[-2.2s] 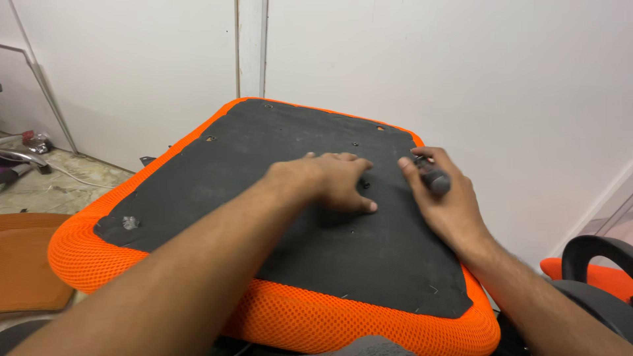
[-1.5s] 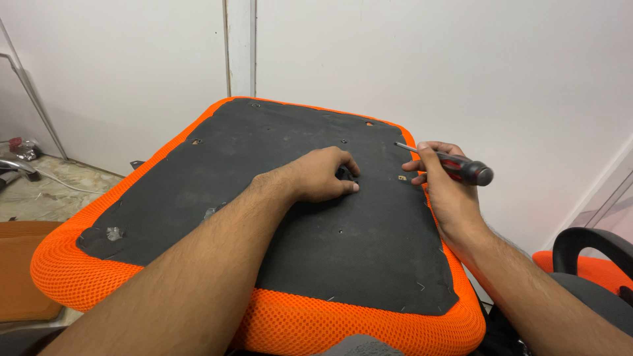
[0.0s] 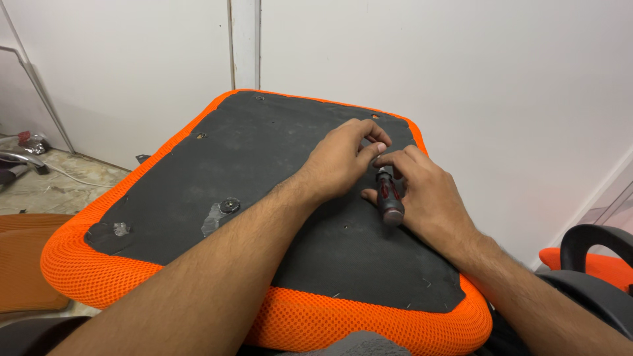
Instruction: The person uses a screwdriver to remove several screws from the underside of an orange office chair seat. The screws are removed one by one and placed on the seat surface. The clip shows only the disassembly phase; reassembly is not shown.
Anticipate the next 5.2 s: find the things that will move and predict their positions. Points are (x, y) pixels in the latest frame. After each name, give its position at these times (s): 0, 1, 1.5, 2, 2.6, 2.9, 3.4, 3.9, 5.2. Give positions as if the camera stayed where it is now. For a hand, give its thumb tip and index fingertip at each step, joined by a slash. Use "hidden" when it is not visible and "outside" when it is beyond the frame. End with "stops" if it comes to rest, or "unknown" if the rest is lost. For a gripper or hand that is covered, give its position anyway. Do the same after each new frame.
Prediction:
red and black screwdriver: (387, 191) (330, 211) (330, 211) (330, 211) (330, 211) (330, 211) (330, 211) (330, 211) (342, 171)
short black screw: (379, 156) (392, 166) (400, 166) (407, 156) (408, 164) (410, 163) (410, 164) (407, 165) hidden
left hand: (381, 145)/(383, 144) (390, 162)/(387, 163) (376, 188)/(380, 166) (352, 184)/(377, 172) (343, 183)/(373, 174) (345, 180)/(373, 171) (342, 166)/(348, 145) (343, 174)/(342, 165) (352, 149)/(357, 142)
right hand: (360, 199)/(381, 169) (390, 174)/(392, 159) (400, 171)/(399, 165) (407, 161)/(407, 154) (411, 167)/(409, 158) (412, 165)/(411, 159) (417, 160)/(410, 158) (411, 163)/(410, 163) (407, 164)/(411, 161)

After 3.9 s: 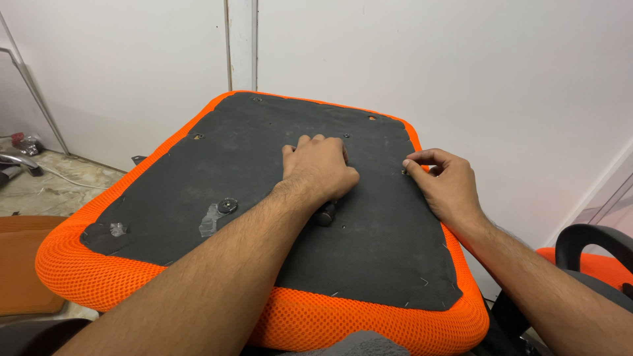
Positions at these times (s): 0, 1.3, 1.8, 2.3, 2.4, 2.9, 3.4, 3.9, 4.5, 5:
red and black screwdriver: (326, 211) (341, 174) (343, 171) (338, 181) stops
left hand: (341, 176)/(340, 167) (351, 151)/(356, 145) (352, 140)/(357, 130) (345, 129)/(351, 118) (345, 129)/(350, 118) (345, 128)/(352, 117) stops

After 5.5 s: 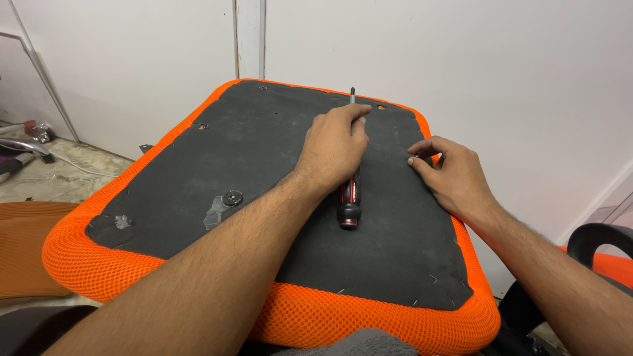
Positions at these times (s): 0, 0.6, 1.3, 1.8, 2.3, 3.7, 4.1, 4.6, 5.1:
red and black screwdriver: (350, 174) (350, 173) (351, 173) (354, 173) (354, 174) (453, 144) (478, 124) (483, 116) (492, 116)
left hand: (357, 121)/(363, 111) (357, 122)/(363, 111) (358, 120)/(364, 111) (358, 126)/(368, 111) (357, 124)/(368, 110) (398, 159)/(392, 116) (429, 185)/(426, 153) (418, 168)/(419, 156) (415, 169)/(419, 157)
right hand: (411, 160)/(410, 154) (413, 163)/(411, 150) (412, 163)/(411, 152) (415, 163)/(411, 154) (412, 163)/(408, 157) (421, 138)/(428, 132) (446, 129)/(463, 110) (465, 112)/(487, 95) (485, 102)/(501, 90)

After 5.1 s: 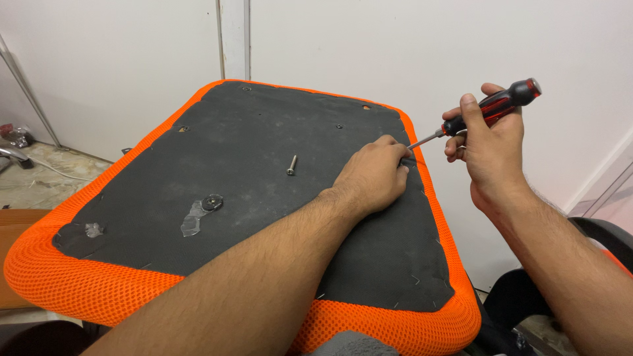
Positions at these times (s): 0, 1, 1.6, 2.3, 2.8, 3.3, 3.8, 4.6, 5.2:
red and black screwdriver: (477, 115) (469, 104) (479, 95) (477, 94) (466, 89) (459, 84) (452, 83) (445, 81) (440, 79)
left hand: (402, 169)/(406, 157) (394, 164)/(404, 156) (391, 163)/(402, 157) (389, 161)/(398, 150) (387, 162)/(395, 143) (389, 168)/(398, 144) (393, 171)/(400, 143) stops
right hand: (469, 101)/(485, 89) (449, 107)/(484, 75) (463, 98)/(504, 63) (459, 97)/(497, 61) (455, 92)/(465, 76) (448, 85)/(459, 69) (444, 85)/(472, 53) (446, 81)/(494, 23) (439, 72)/(474, 12)

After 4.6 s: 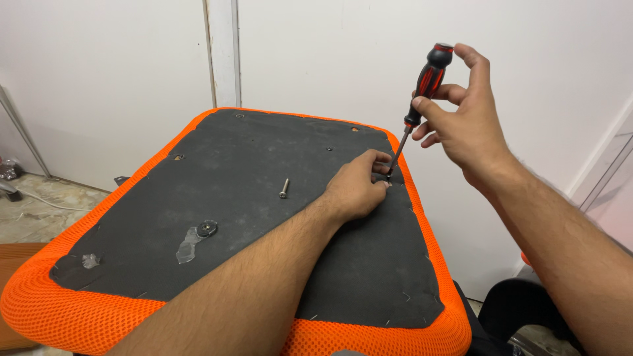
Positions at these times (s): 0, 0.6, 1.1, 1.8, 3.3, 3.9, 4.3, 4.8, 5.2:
red and black screwdriver: (421, 102) (417, 100) (415, 104) (448, 156) (361, 182) stops
long black screw: hidden hidden hidden hidden hidden hidden hidden (315, 235) (327, 226)
left hand: (385, 186)/(384, 159) (384, 188)/(384, 159) (389, 189)/(384, 165) (388, 176)/(383, 175) (369, 183)/(375, 163) (370, 189)/(377, 166) (379, 199)/(376, 165) (310, 227)/(314, 178) (318, 238)/(328, 206)
right hand: (422, 101)/(461, 48) (414, 94)/(441, 39) (412, 97)/(434, 44) (456, 130)/(488, 113) (381, 179)/(387, 167) (387, 177)/(385, 164) (387, 177)/(384, 164) (387, 176)/(385, 165) (387, 177)/(384, 170)

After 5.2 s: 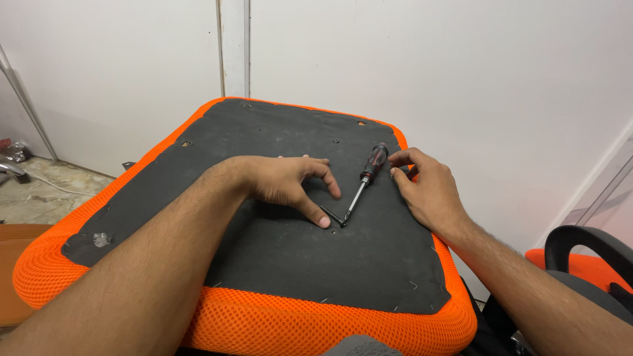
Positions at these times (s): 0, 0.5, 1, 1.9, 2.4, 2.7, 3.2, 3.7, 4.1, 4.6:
long black screw: (334, 218) (330, 185) (329, 172) hidden hidden hidden hidden hidden hidden hidden
left hand: (325, 228)/(335, 198) (326, 188)/(318, 186) (324, 176)/(321, 167) (324, 171)/(335, 173) (331, 184)/(346, 174) (332, 175)/(341, 178) (337, 175)/(340, 170) (330, 174)/(329, 170) stops

